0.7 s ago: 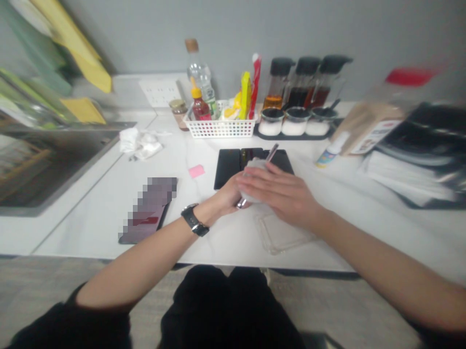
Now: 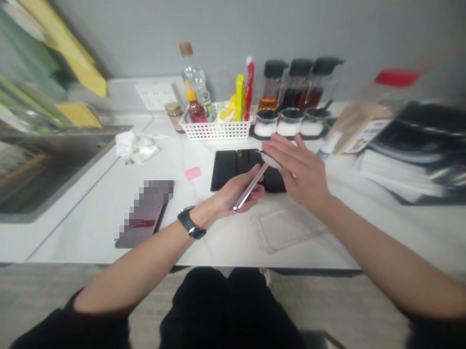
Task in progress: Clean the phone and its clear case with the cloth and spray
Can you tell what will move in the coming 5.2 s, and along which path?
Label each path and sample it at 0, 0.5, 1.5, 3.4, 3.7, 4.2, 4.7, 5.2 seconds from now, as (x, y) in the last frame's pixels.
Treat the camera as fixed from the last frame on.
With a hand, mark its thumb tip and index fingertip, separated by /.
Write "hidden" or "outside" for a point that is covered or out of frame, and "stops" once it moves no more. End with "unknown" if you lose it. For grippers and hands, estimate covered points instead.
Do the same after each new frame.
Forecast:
smartphone with pink metallic edges: (254, 181) (254, 189) (258, 177) (263, 180) (256, 184) (267, 186) (255, 182) (248, 173)
small light grey cleaning cloth: (270, 160) (257, 176) (274, 162) hidden (274, 166) (297, 164) (263, 173) (257, 157)
left hand: (263, 165)/(261, 184) (263, 179)/(255, 184) (262, 161)/(253, 180) (268, 168)/(255, 178) (269, 173)/(257, 175) (273, 186)/(261, 202) (260, 170)/(255, 180) (248, 162)/(246, 177)
right hand: (281, 165)/(256, 150) (262, 190)/(245, 192) (279, 184)/(271, 171) unknown

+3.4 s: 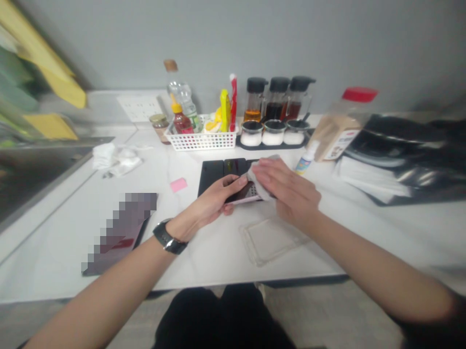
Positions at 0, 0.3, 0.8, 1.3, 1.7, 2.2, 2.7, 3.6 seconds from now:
smartphone with pink metallic edges: (249, 189) (242, 193) (252, 196) (242, 192) (234, 183) (237, 184) (239, 191) (241, 179)
small light grey cleaning cloth: hidden (257, 176) (279, 172) (248, 182) (241, 167) (245, 167) (250, 172) (233, 181)
left hand: (252, 177)/(242, 188) (253, 182)/(243, 184) (258, 195)/(248, 212) (246, 179)/(242, 190) (235, 172)/(232, 187) (237, 172)/(238, 187) (244, 173)/(245, 182) (223, 156)/(243, 159)

